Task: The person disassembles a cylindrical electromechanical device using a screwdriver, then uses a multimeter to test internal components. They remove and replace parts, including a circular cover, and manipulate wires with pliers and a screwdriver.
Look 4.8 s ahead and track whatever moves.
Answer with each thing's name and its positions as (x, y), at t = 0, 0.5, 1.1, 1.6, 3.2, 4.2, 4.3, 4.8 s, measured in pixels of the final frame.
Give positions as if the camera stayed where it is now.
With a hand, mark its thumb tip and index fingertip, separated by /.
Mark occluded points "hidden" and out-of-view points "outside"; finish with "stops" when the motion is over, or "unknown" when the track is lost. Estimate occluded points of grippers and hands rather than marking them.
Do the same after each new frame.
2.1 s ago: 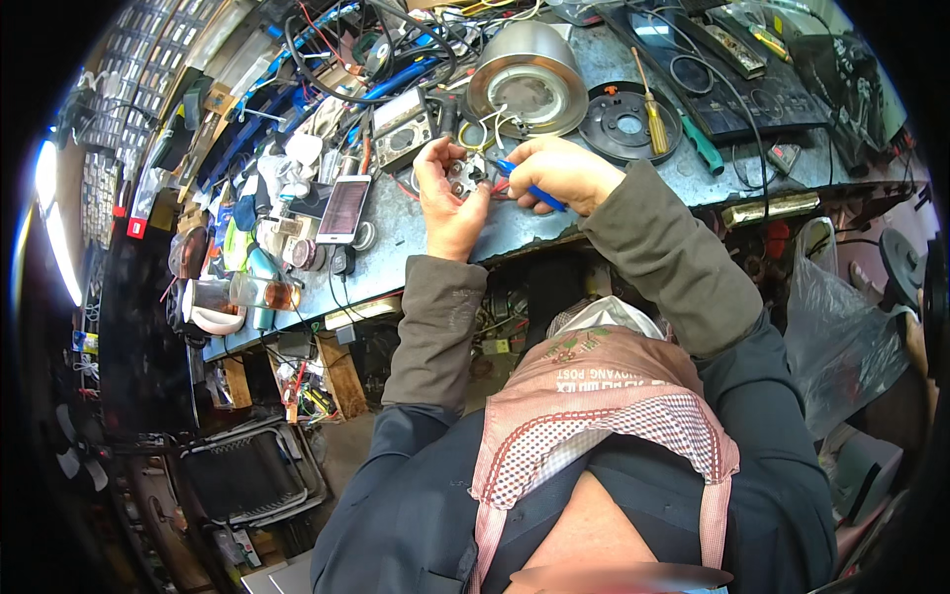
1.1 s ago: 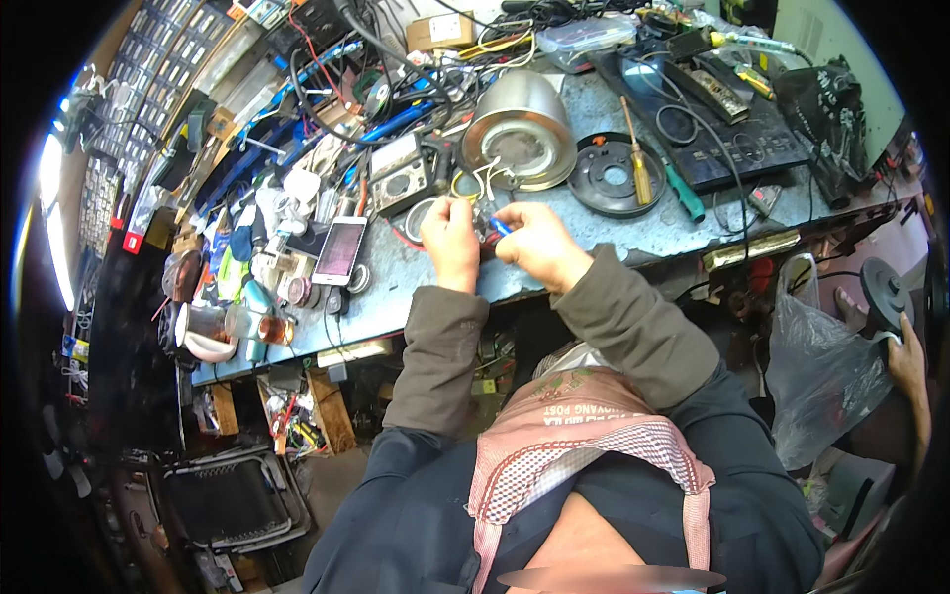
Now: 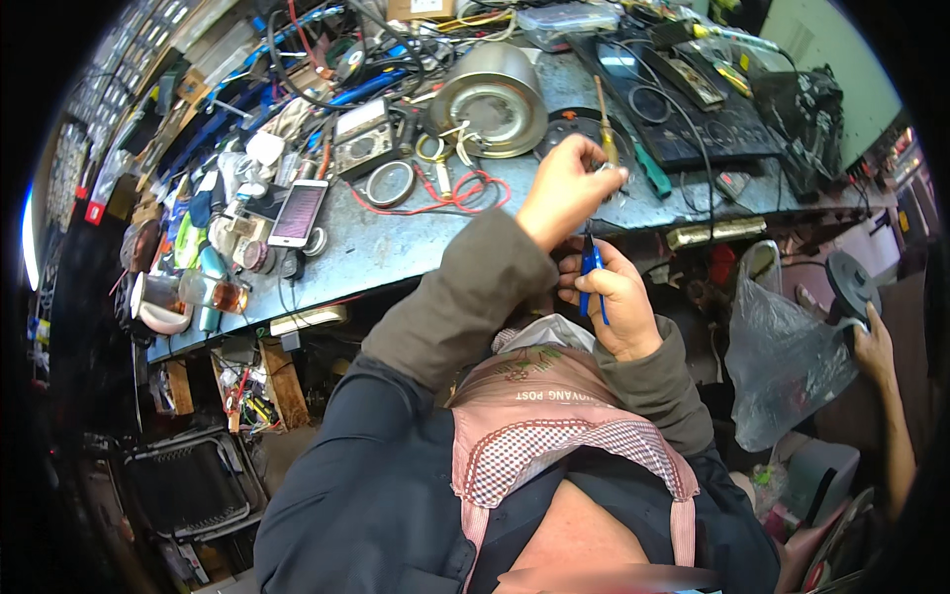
blue-handled wire cutters: (591, 267) (624, 302) (611, 285) (526, 180) (495, 182) (477, 183) (490, 178) (472, 172)
small metal thermostat coupler: (607, 174) (722, 128) stops
left hand: (621, 172)/(601, 163) (716, 118)/(713, 116) (483, 161)/(456, 157) (472, 151)/(475, 155) (469, 154)/(483, 166) (456, 152)/(467, 166) (455, 152)/(464, 170) (454, 148)/(459, 169)
right hand: (580, 279)/(570, 244) (612, 308)/(608, 276) (605, 304)/(592, 266) (514, 201)/(506, 165) (482, 200)/(475, 169) (471, 204)/(468, 173) (485, 197)/(477, 167) (467, 189)/(463, 165)

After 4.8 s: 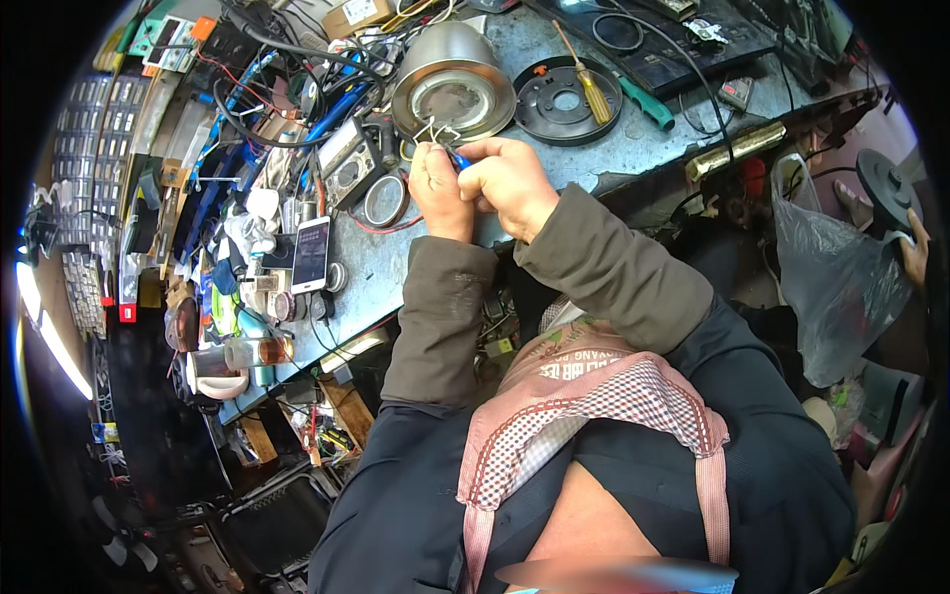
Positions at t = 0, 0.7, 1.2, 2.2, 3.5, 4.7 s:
blue-handled wire cutters: (460, 162) (470, 157) (471, 156) (471, 159) (491, 168) (493, 161)
right hand: (460, 182)/(450, 157) (477, 178)/(458, 153) (480, 178)/(462, 159) (473, 183)/(457, 157) (487, 180)/(461, 168) (491, 176)/(465, 155)

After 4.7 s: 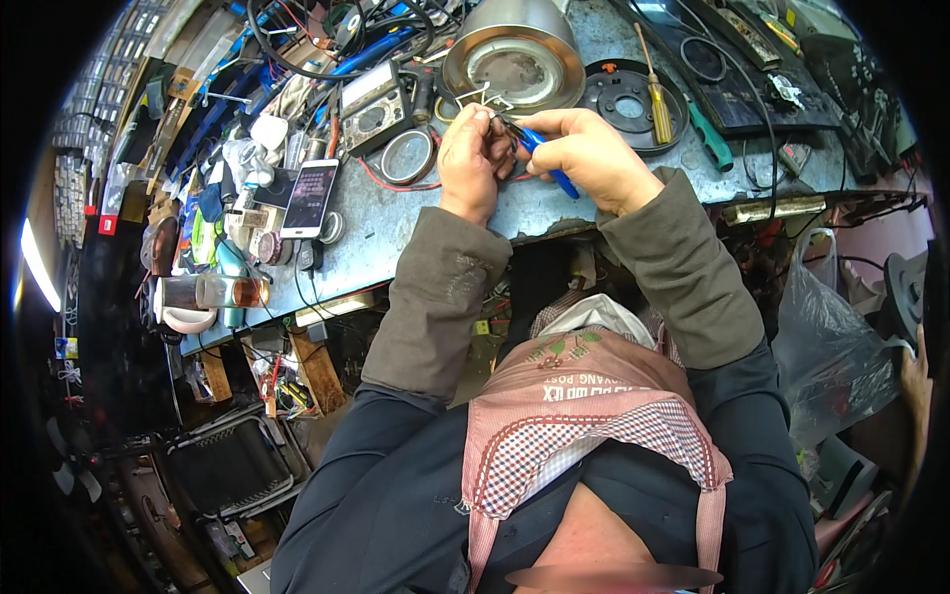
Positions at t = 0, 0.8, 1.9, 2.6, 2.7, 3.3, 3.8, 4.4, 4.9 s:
blue-handled wire cutters: (536, 147) (540, 144) (526, 140) (583, 144) (587, 154) (600, 168) stops
left hand: (478, 110)/(496, 128) (477, 108)/(496, 126) (478, 104)/(484, 129) (489, 107)/(503, 116) (499, 121)/(503, 123) (515, 153)/(506, 150) (528, 149)/(520, 140) stops
right hand: (532, 162)/(506, 133) (535, 159)/(508, 136) (523, 170)/(496, 139) (571, 170)/(567, 139) (579, 181)/(583, 159) (674, 181)/(682, 172) (674, 184)/(681, 169) (675, 183)/(681, 166) (671, 180)/(676, 162)

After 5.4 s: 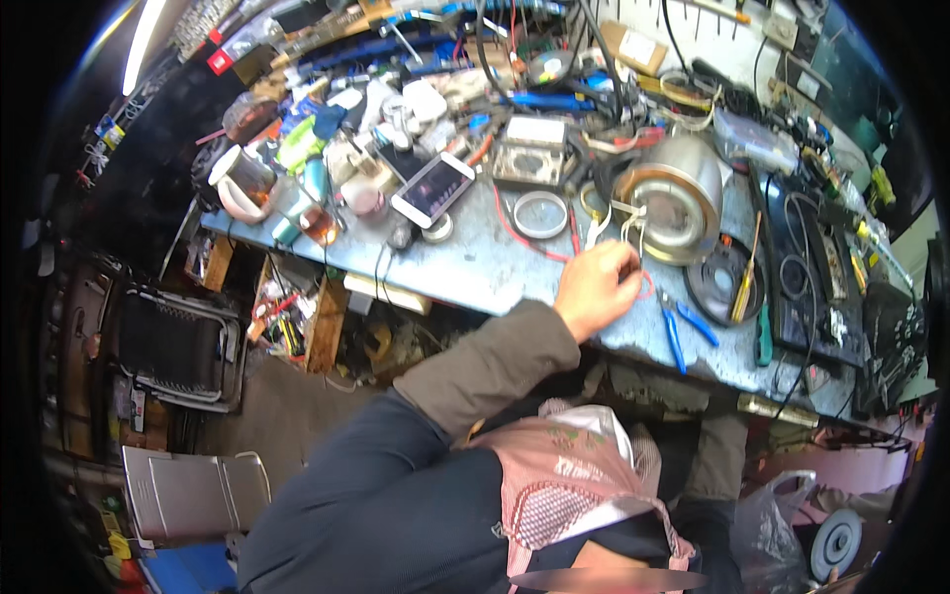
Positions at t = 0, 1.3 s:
left hand: (637, 277)/(631, 270) (606, 238)/(611, 230)
right hand: (704, 347)/(715, 334) (640, 444)/(630, 425)

